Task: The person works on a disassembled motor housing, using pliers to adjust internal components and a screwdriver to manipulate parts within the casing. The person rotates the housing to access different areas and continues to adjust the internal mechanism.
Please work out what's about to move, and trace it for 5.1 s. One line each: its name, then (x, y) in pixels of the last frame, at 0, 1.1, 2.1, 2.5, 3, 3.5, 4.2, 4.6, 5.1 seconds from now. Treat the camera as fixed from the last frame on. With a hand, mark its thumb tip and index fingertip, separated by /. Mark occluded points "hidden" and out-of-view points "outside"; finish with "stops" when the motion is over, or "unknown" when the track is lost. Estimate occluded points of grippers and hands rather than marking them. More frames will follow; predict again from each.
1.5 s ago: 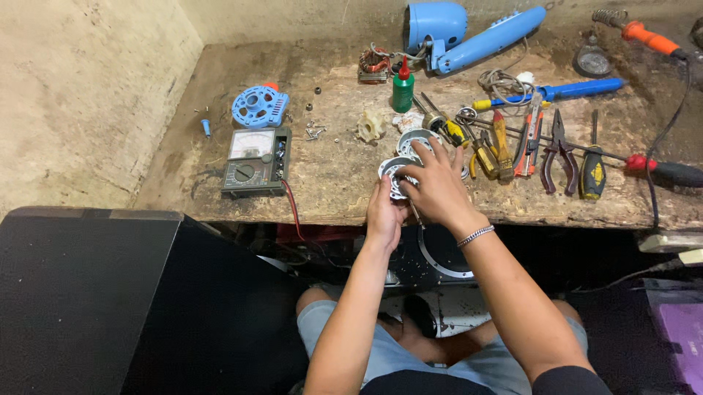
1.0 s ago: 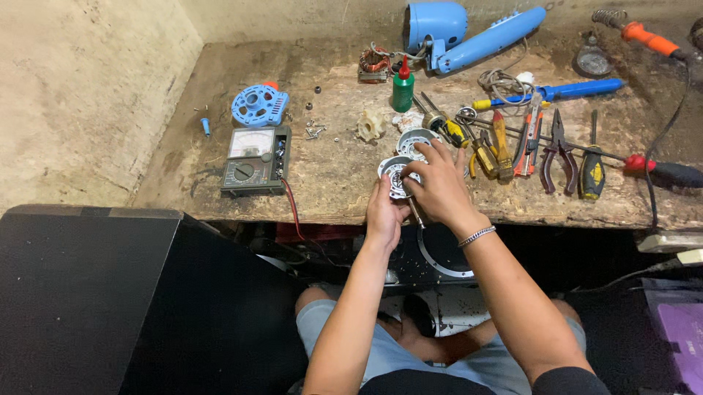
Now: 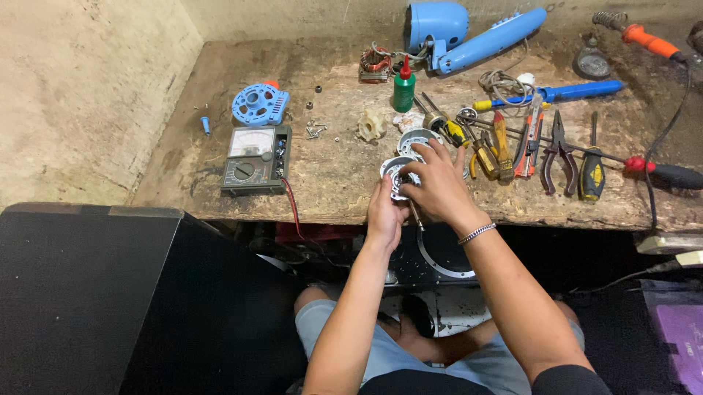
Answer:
small metal retaining ring: hidden hidden hidden hidden hidden (455, 171) (410, 180) stops
right hand: (402, 189)/(402, 177) (405, 182)/(404, 178) (413, 180)/(412, 176) (410, 188)/(406, 184) (410, 179)/(409, 176) (454, 180)/(451, 165) (412, 192)/(410, 173) (409, 192)/(415, 176) (406, 196)/(411, 177)

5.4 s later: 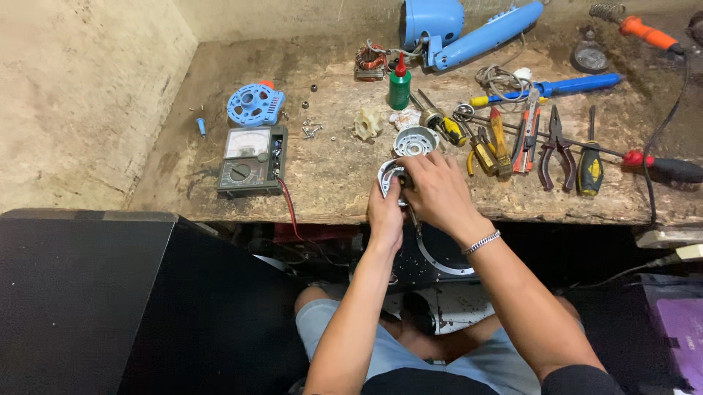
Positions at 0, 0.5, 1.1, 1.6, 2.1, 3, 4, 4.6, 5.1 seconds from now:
right hand: (408, 194)/(402, 164) (405, 188)/(407, 170) (406, 191)/(404, 171) (403, 192)/(400, 174) (402, 181)/(404, 173) (407, 182)/(413, 155) (412, 178)/(419, 168) (405, 182)/(413, 176) (412, 180)/(423, 161)

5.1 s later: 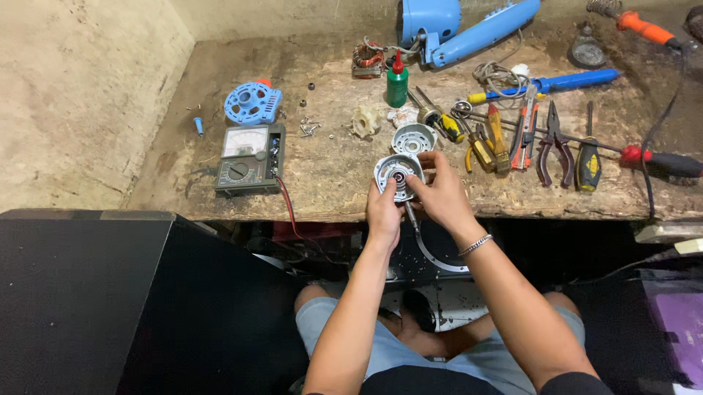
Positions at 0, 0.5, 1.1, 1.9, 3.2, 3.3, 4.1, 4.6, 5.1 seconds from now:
small metal retaining ring: (399, 177) (397, 179) (401, 181) hidden hidden hidden (448, 167) hidden hidden
left hand: (391, 178)/(392, 174) (389, 178)/(389, 173) (390, 177)/(395, 173) (375, 173)/(393, 169) stops
right hand: (410, 177)/(421, 158) (405, 182)/(399, 180) (399, 193)/(403, 169) (410, 184)/(405, 183) (404, 184)/(401, 177) (408, 173)/(404, 166) (450, 178)/(449, 153) (403, 183)/(399, 172) (402, 186)/(398, 175)

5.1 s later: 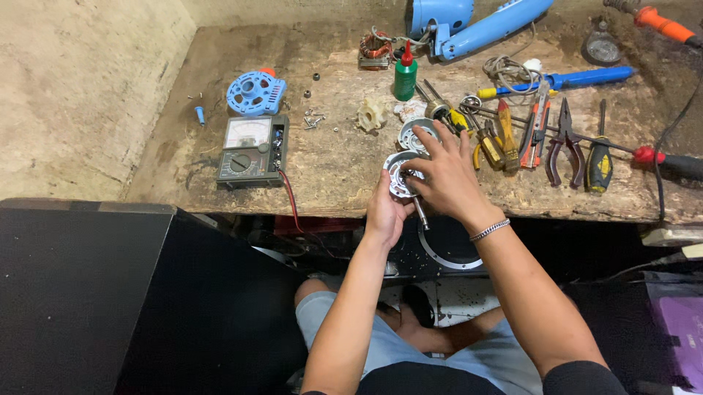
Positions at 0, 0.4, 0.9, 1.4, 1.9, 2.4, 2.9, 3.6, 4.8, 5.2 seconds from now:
small metal retaining ring: hidden hidden hidden (454, 168) (455, 154) (410, 171) (464, 150) (414, 169) (406, 174) (405, 174)
right hand: (409, 183)/(404, 171) (409, 183)/(404, 173) (407, 182)/(403, 173) (464, 167)/(460, 155) (456, 166)/(455, 141) (410, 184)/(410, 162) (470, 155)/(467, 134) (415, 177)/(416, 163) (405, 164)/(406, 164) (405, 166)/(404, 165)

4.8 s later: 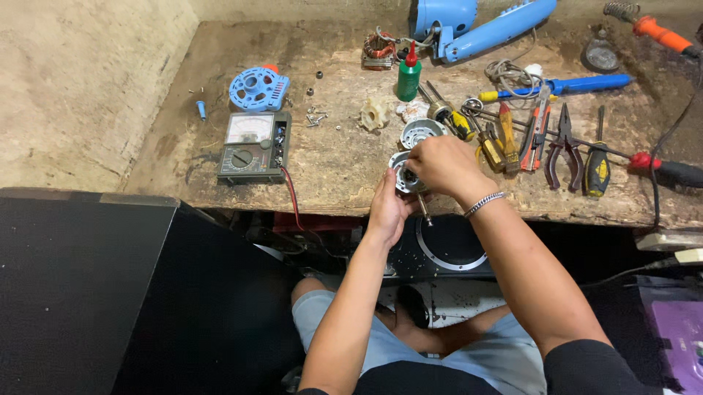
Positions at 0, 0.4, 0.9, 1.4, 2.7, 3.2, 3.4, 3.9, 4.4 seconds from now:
left hand: (389, 167)/(407, 161) (389, 168)/(406, 163) (390, 168)/(405, 164) (390, 170)/(405, 166) (404, 174)/(408, 171) (409, 175)/(411, 168) (410, 177)/(411, 169) (413, 182)/(411, 169) (409, 176)/(411, 168)
right hand: (409, 162)/(409, 162) (408, 164)/(408, 163) (408, 174)/(413, 170) (406, 178)/(415, 169) (417, 185)/(421, 173) (423, 185)/(420, 169) (421, 184)/(419, 177) (421, 185)/(423, 174) (421, 187)/(426, 169)

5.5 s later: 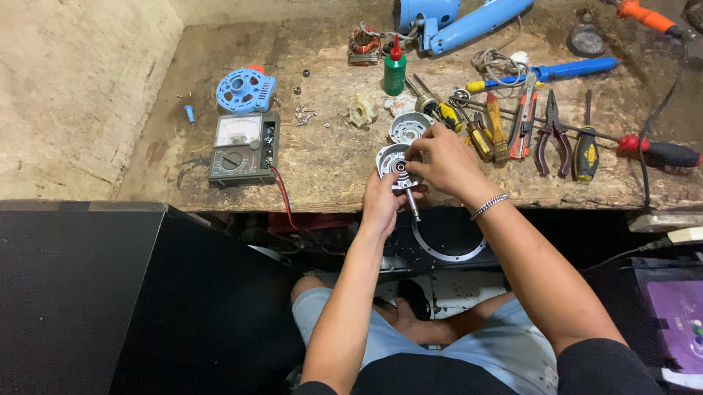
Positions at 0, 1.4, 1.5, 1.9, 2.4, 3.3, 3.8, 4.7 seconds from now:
silver motor housing with shaft: (399, 168) (410, 168) (410, 168) (412, 170) (417, 172) (420, 174) (419, 177) (404, 167)
small metal retaining ring: (401, 167) (408, 167) (409, 167) (410, 169) (416, 170) (418, 171) (420, 174) (405, 164)
right hand: (407, 167)/(410, 162) (411, 170)/(417, 154) (416, 169)/(419, 153) (417, 171)/(421, 154) (419, 176)/(427, 156) (412, 177)/(425, 155) (411, 177)/(426, 158) (404, 158)/(409, 149)

